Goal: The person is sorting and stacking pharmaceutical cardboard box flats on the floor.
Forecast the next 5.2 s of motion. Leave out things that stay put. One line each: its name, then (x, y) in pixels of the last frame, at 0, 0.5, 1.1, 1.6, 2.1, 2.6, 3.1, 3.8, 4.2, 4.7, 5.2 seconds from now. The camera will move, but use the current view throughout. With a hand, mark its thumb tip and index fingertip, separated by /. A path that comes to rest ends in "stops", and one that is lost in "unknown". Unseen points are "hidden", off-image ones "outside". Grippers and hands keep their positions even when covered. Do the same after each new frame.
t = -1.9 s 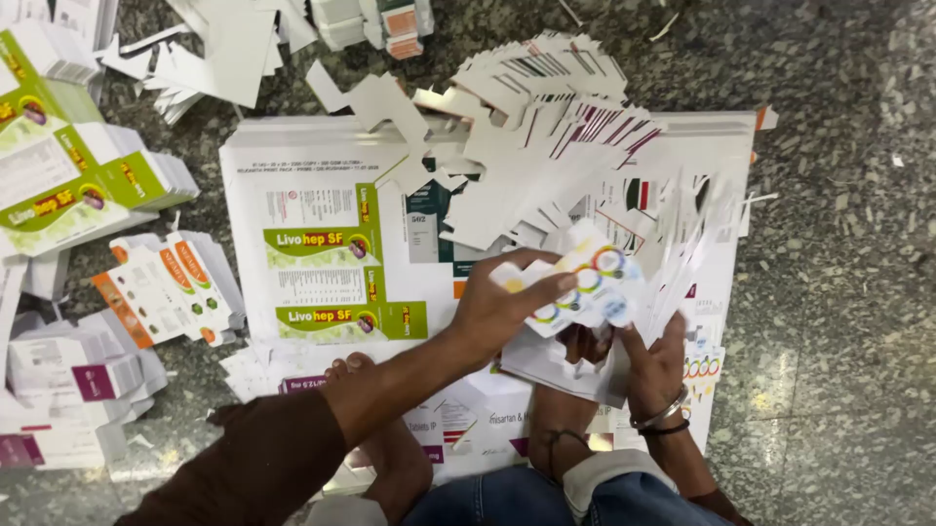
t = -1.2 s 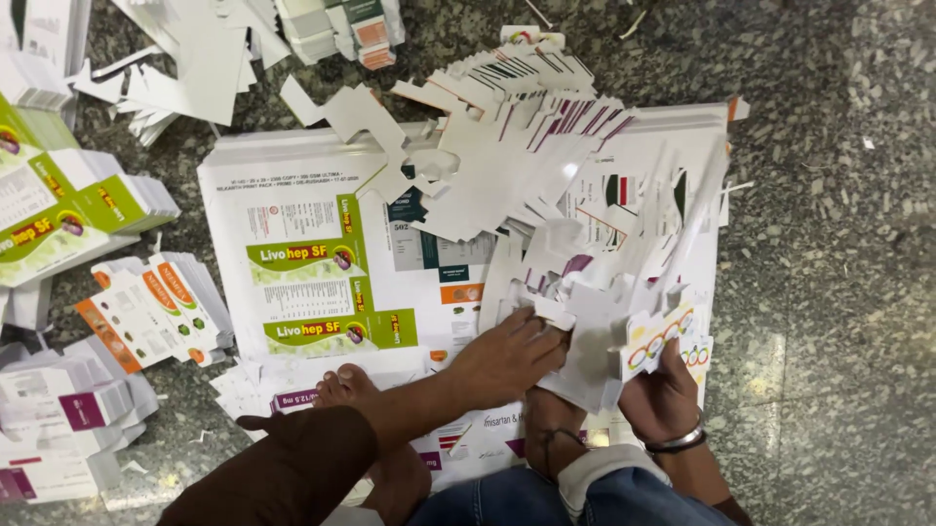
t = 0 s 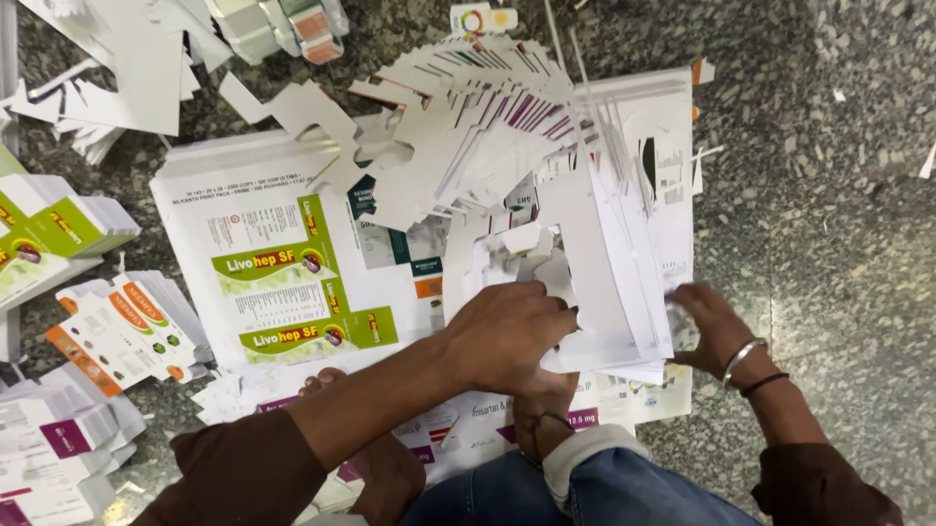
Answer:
stack of small box flats with coloured rings: (679, 324) (632, 370) (605, 331) (598, 329) (662, 317) (539, 229) (544, 213) (530, 221) (501, 182) (487, 190) (485, 185)
bundle of white cardboard offcuts: (519, 205) (515, 197) (609, 58) (208, 5) outside stops
left hand: (568, 381)/(564, 337) (561, 372)/(570, 319) (422, 315)/(404, 221) (272, 326)/(238, 308) (253, 91)/(229, 24) (508, 255)/(511, 194) (509, 241)/(527, 171) (515, 247)/(520, 180) (501, 202)/(476, 162) (477, 201)/(449, 172) (454, 173)/(453, 170)
right hand: (671, 360)/(661, 300) (646, 378)/(624, 308) (629, 358)/(597, 286) (493, 322)/(496, 294) (664, 344)/(656, 299) (538, 257)/(540, 202) (540, 232)/(561, 171) (546, 221)/(540, 205) (562, 262)/(606, 222) (554, 269)/(597, 242) (489, 221)/(490, 197)

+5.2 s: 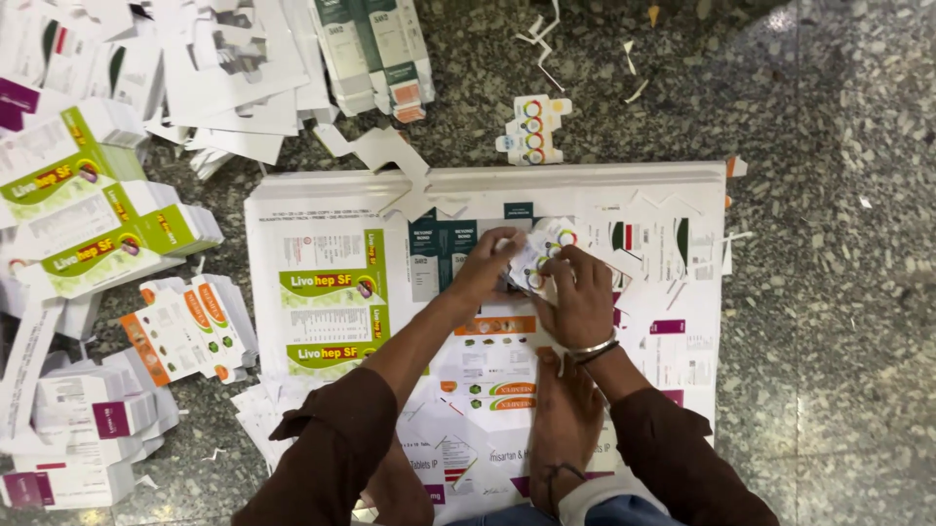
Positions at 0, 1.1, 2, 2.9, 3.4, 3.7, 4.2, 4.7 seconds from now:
stack of small box flats with coloured rings: (544, 254) (518, 246) (529, 239) (525, 234) (523, 233) (508, 184) (450, 64) (450, 64)
left hand: (519, 239)/(515, 235) (508, 259)/(494, 232) (508, 253)/(514, 201) (508, 255)/(499, 199) (498, 248)/(496, 209) (477, 222)/(457, 176) (233, 387)/(230, 360) (289, 425)/(284, 395)
right hand: (544, 286)/(550, 266) (524, 144)/(540, 95) (544, 265)/(542, 220) (557, 230)/(551, 221) (531, 263)/(540, 214) (540, 196)/(545, 172) (505, 96)/(541, 67) (536, 283)/(546, 261)

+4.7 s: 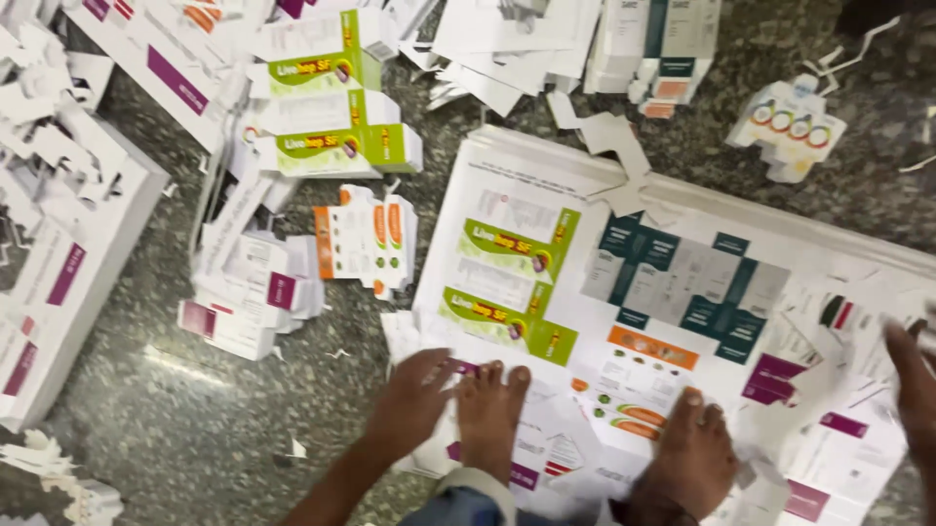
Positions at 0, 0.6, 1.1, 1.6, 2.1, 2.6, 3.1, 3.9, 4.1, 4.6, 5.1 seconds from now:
stack of long white and purple Telmisartan flats: (563, 460) (563, 460) (563, 460) (583, 521) (545, 475) (574, 505) (580, 511) (599, 504) (596, 501) (590, 512) (457, 423)
left hand: (450, 395)/(456, 367) (512, 385)/(517, 364) (496, 367)/(497, 362) outside outside (411, 473)/(393, 441) (431, 480)/(409, 436) (440, 458)/(435, 421) (411, 468)/(439, 438) (430, 499)/(439, 451) (327, 466)/(335, 414)
right hand: (735, 389)/(760, 374) outside outside outside outside/(676, 500) outside outside outside outside outside outside/(728, 511)

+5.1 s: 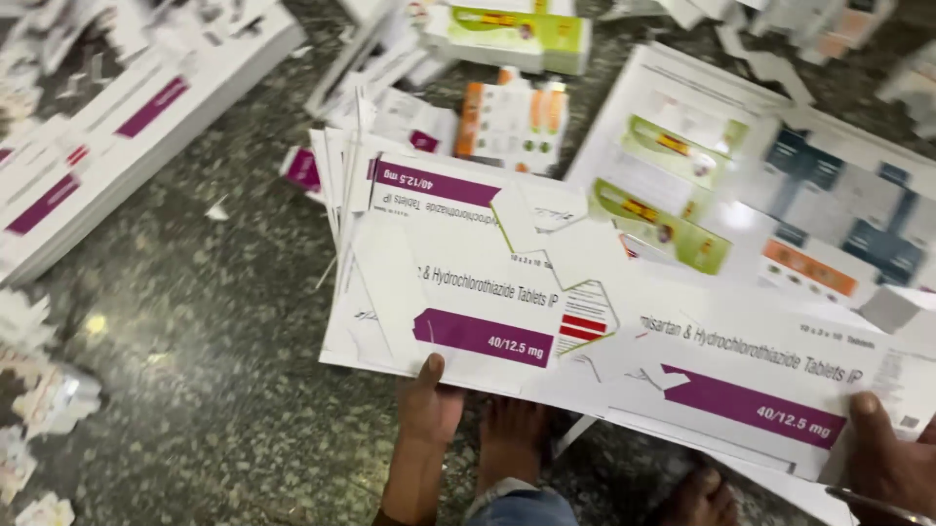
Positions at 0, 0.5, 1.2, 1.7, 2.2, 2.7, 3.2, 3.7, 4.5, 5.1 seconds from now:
stack of long white and purple Telmisartan flats: (592, 314) (267, 169) (10, 70) hidden hidden hidden hidden hidden hidden hidden
stack of large printed carton sheets: (804, 273) (804, 273) (804, 273) (787, 291) (775, 299) (795, 305) (785, 304) (790, 300) (783, 297) (752, 302)
left hand: (438, 361)/(428, 319) (273, 329)/(250, 293) (350, 263)/(356, 259) (546, 366)/(548, 271) (543, 316)/(513, 306) (524, 365)/(546, 302) (526, 360)/(547, 299) (510, 359)/(536, 306) (516, 353)/(547, 298) (581, 211)/(554, 208)
right hand: (839, 395)/(848, 389) (508, 54)/(534, 47) (711, 263)/(726, 209) outside outside outside outside outside outside outside/(935, 460)

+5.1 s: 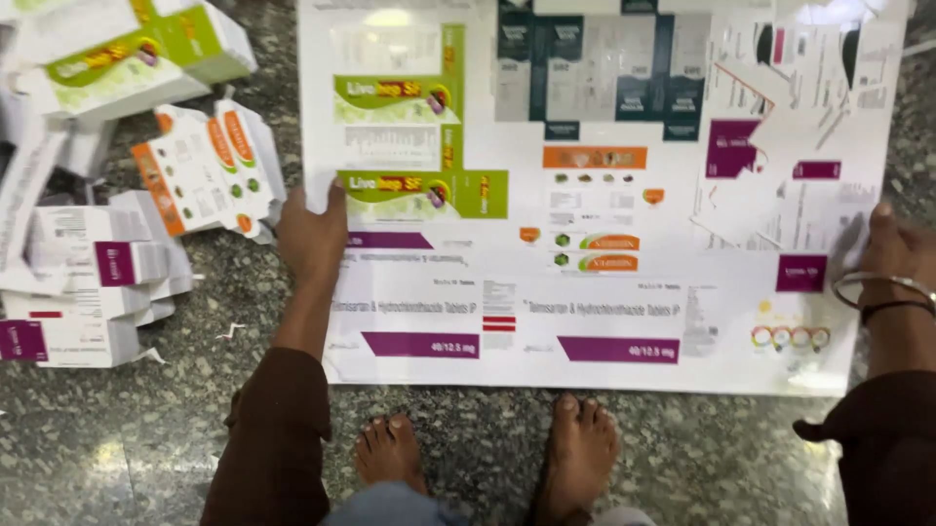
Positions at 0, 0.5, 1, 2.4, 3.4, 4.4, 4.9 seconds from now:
stack of large printed carton sheets: (592, 172) (593, 169) (585, 185) (590, 183) (597, 178) (596, 199) (576, 199)
left hand: (339, 182)/(318, 188) (339, 185)/(323, 190) (338, 196)/(323, 201) (356, 378)/(353, 318) (344, 366)/(351, 312) (654, 29)/outside (640, 15)/(604, 12)
right hand: (876, 208)/(871, 217) (866, 217)/(846, 226) (866, 229)/(847, 240) (813, 360)/(863, 300) (800, 375)/(842, 296) (574, 408)/(562, 400) (550, 440)/(538, 399)

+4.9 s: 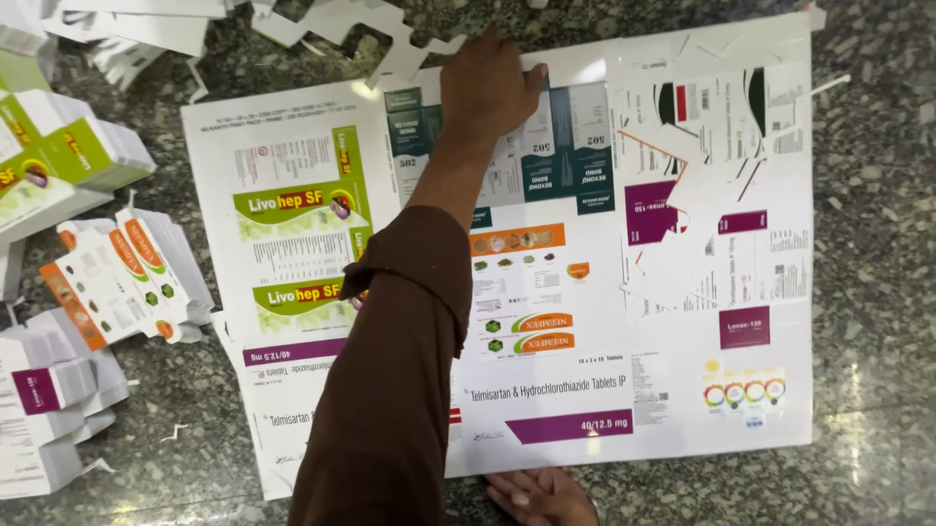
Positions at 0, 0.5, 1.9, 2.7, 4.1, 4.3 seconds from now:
stack of large printed carton sheets: (512, 256) (517, 263) (575, 283) (507, 265) (511, 245) (522, 242)
notched white cardboard scrap: (699, 190) (699, 190) (699, 190) outside outside outside
left hand: (544, 68)/(511, 67) (538, 65)/(510, 52) (595, 281)/(607, 234) (698, 118)/(742, 40) (628, 36)/(603, 50) (646, 8)/(599, 40)

